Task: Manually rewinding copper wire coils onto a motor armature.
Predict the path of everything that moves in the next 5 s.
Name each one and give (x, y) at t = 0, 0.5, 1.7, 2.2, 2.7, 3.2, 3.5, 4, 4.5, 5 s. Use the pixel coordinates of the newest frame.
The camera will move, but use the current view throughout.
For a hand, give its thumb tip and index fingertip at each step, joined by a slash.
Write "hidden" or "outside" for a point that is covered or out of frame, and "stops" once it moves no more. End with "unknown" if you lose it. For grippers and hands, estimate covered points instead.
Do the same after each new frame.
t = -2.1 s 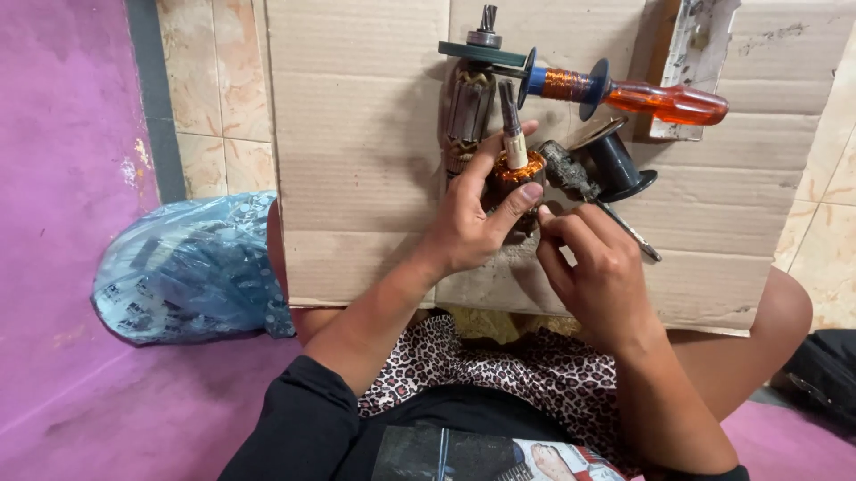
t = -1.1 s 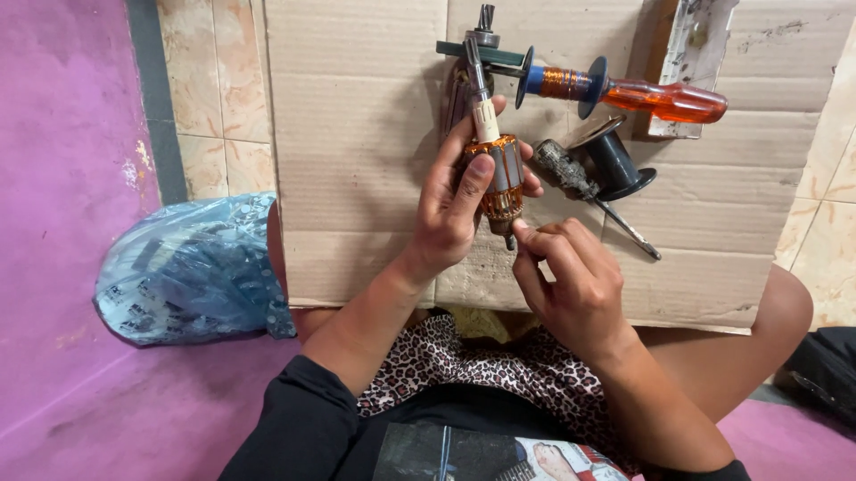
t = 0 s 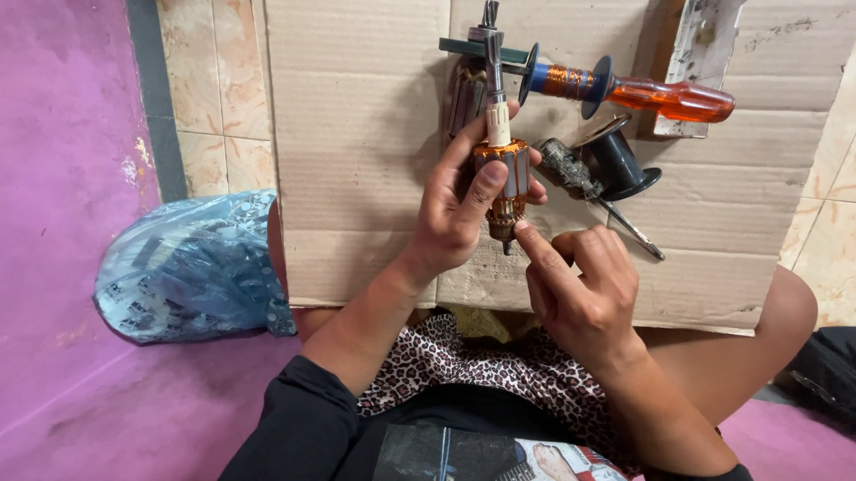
copper-wound motor armature with cream shaft sleeve: (503, 168) (502, 172) (517, 198) (523, 211) (527, 223) (521, 225) (523, 216) (537, 215) (516, 216) (507, 209)
thin copper wire strand: hidden hidden (535, 222) (549, 215) (562, 212) (555, 209) hidden hidden hidden hidden
left hand: (495, 168)/(507, 106) (488, 157)/(510, 107) (513, 178)/(550, 142) (519, 190)/(559, 161) (525, 201)/(570, 175) (504, 212)/(558, 193) (541, 232)/(553, 188) (547, 213)/(571, 181) (524, 193)/(545, 176) (517, 183)/(524, 156)
right hand: (553, 242)/(514, 223) (564, 233)/(522, 222) (539, 218)/(546, 216) (549, 212)/(560, 212) (566, 210)/(576, 209) (559, 212)/(570, 212) (563, 208)/(577, 205) (576, 198)/(595, 197) (552, 201)/(548, 194) (538, 218)/(530, 212)

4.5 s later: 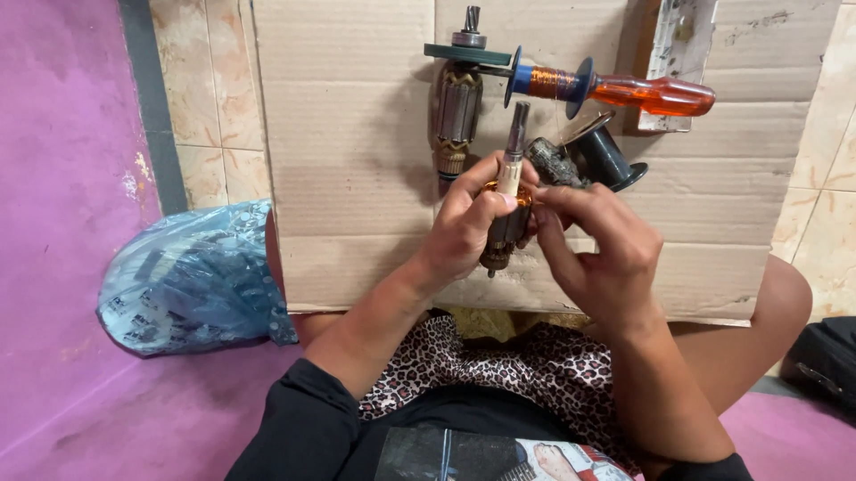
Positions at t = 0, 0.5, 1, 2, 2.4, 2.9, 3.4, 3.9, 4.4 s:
copper-wound motor armature with cream shaft sleeve: (507, 216) (498, 210) (499, 209) (495, 202) (493, 200) (492, 194) (492, 188) stops
left hand: (513, 194)/(534, 176) (505, 185)/(513, 157) (507, 185)/(512, 155) (495, 168)/(511, 152) (489, 160)/(511, 149) (503, 180)/(505, 148) (488, 168)/(500, 126) (477, 160)/(494, 124) (478, 157)/(501, 125)
right hand: (540, 201)/(535, 195) (527, 218)/(518, 213) (527, 225)/(518, 216) (513, 218)/(507, 221) (517, 222)/(509, 221) (512, 228)/(509, 228) (506, 236)/(513, 236) (495, 244)/(498, 242) (498, 247)/(505, 236)

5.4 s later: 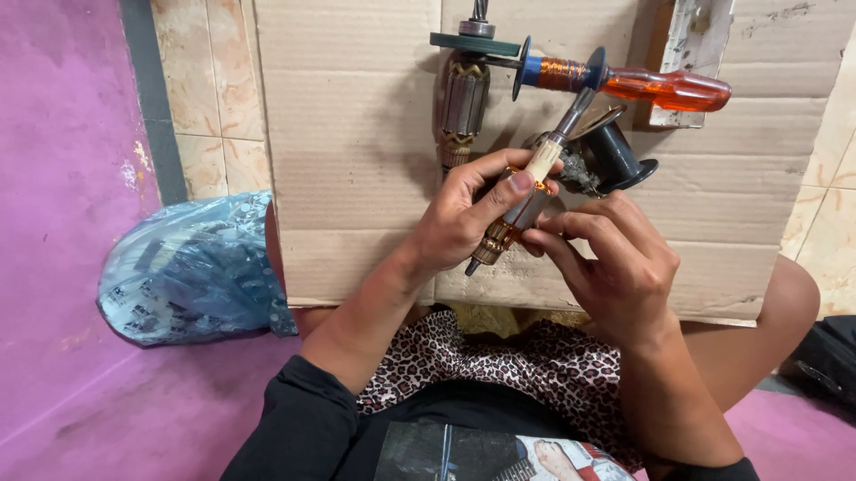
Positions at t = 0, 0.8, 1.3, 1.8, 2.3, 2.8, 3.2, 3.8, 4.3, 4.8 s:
copper-wound motor armature with cream shaft sleeve: (524, 200) (523, 223) (522, 229) (518, 219) (509, 210) (502, 219) (491, 205) (490, 199) (489, 198) (483, 192)
thin copper wire strand: (530, 227) hidden hidden hidden (534, 213) (544, 208) (522, 204) hidden hidden hidden
left hand: (526, 163)/(552, 154) (534, 201)/(563, 193) (523, 210)/(564, 201) (530, 216)/(558, 198) (507, 167)/(542, 169) (517, 196)/(537, 189) (504, 180)/(520, 178) (499, 173)/(511, 165) (490, 158)/(509, 159) (479, 151)/(499, 153)
right hand: (534, 221)/(544, 218) (552, 216)/(565, 215) (556, 214)/(580, 213) (555, 209)/(579, 210) (539, 212)/(553, 225) (555, 205)/(574, 220) (535, 216)/(543, 211) (508, 227)/(501, 217) (494, 236)/(496, 224) (485, 247)/(490, 237)

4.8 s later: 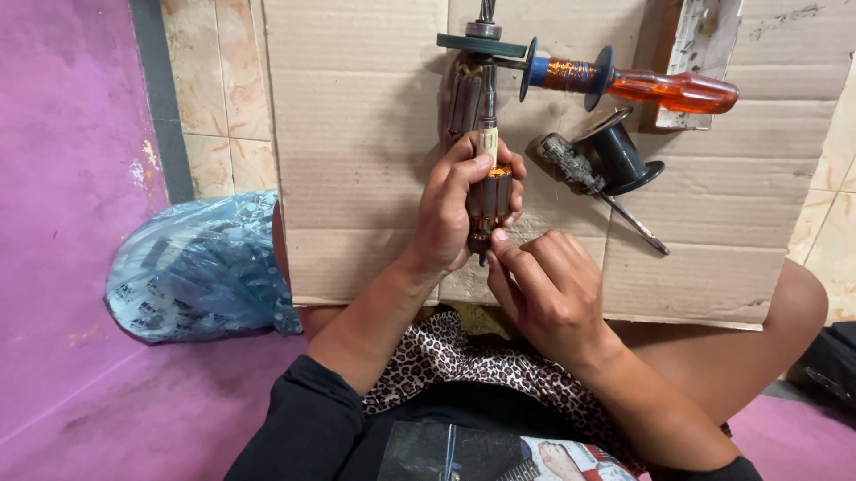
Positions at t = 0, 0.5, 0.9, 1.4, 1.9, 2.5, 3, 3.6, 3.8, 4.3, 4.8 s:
copper-wound motor armature with cream shaft sleeve: (488, 194) (484, 186) (484, 183) (485, 161) (494, 164) (491, 159) (500, 166) (520, 180) (522, 181) (529, 185) (530, 184)
left hand: (484, 152)/(505, 154) (474, 141)/(501, 143) (469, 138)/(502, 139) (486, 160)/(489, 99) (488, 161)/(495, 99) (487, 152)/(494, 99) (486, 154)/(500, 119) (517, 179)/(530, 134) (521, 178)/(535, 135) (527, 168)/(548, 147) (521, 168)/(542, 121)
right hand: (489, 248)/(494, 238) (493, 257)/(501, 249) (492, 257)/(497, 251) (530, 234)/(514, 220) (530, 242)/(502, 218) (544, 229)/(510, 213) (534, 223)/(530, 213) (535, 217)/(546, 217) (534, 218)/(545, 222) (532, 221)/(546, 224) (535, 221)/(558, 220)

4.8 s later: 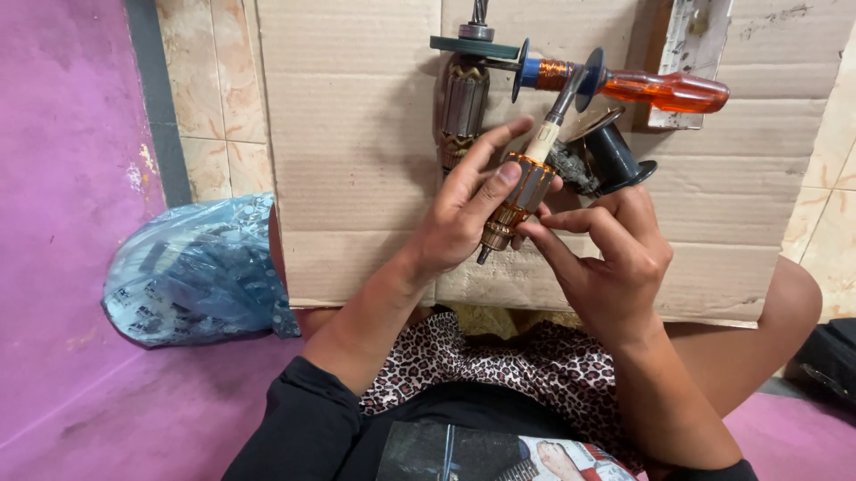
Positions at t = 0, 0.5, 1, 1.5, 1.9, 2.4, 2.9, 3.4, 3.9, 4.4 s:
copper-wound motor armature with cream shaft sleeve: (523, 184) (526, 179) (531, 191) (530, 203) (526, 210) (523, 207) (505, 187) (511, 208) (504, 204) (498, 192)
thin copper wire strand: (527, 220) (533, 218) hidden hidden hidden hidden hidden hidden (532, 197) (522, 205)
left hand: (514, 168)/(534, 121) (509, 232)/(539, 109) (518, 230)/(552, 141) (526, 238)/(561, 159) (539, 236)/(563, 174) (524, 203)/(551, 165) (506, 183)/(518, 143) (524, 230)/(549, 162) (517, 198)/(531, 176) (504, 182)/(507, 163)
right hand: (529, 220)/(551, 219) (533, 218)/(556, 214) (547, 210)/(559, 207) (563, 202)/(576, 199) (567, 200)/(581, 199) (567, 197)/(574, 200) (585, 199)/(545, 183) (586, 189)/(571, 170) (561, 197)/(550, 191) (520, 225)/(514, 221)

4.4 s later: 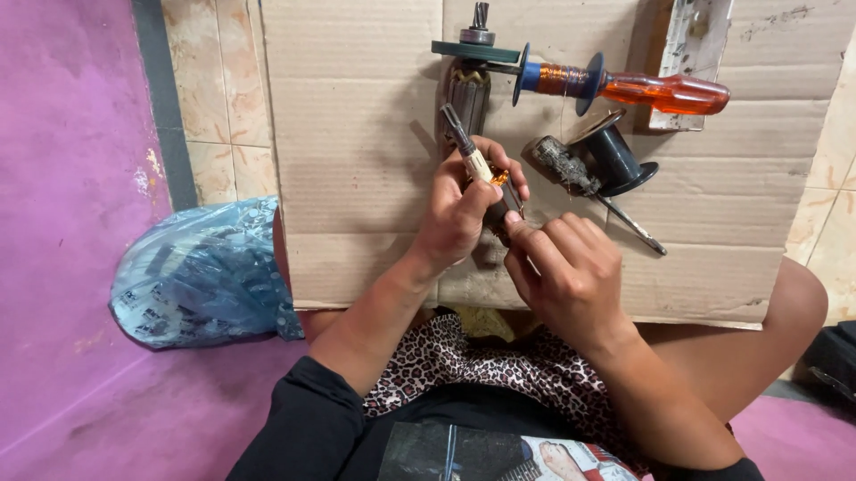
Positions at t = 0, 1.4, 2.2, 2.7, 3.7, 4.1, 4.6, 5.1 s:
copper-wound motor armature with cream shaft sleeve: (495, 196) (490, 213) (484, 200) (485, 202) (482, 203) (484, 192) (504, 169) (491, 160)
thin copper wire strand: (519, 208) hidden hidden (503, 215) (507, 221) (561, 206) (576, 203) hidden
left hand: (501, 186)/(504, 167) (492, 218)/(510, 166) (487, 188)/(474, 152) (487, 189)/(472, 142) (483, 184)/(466, 139) (472, 203)/(468, 143) (506, 183)/(505, 110) (490, 172)/(487, 99)
right hand: (517, 229)/(511, 225) (527, 233)/(539, 237) (524, 224)/(505, 215) (530, 231)/(509, 221) (514, 239)/(508, 241) (500, 246)/(513, 225) (503, 235)/(538, 212) (539, 214)/(534, 205)

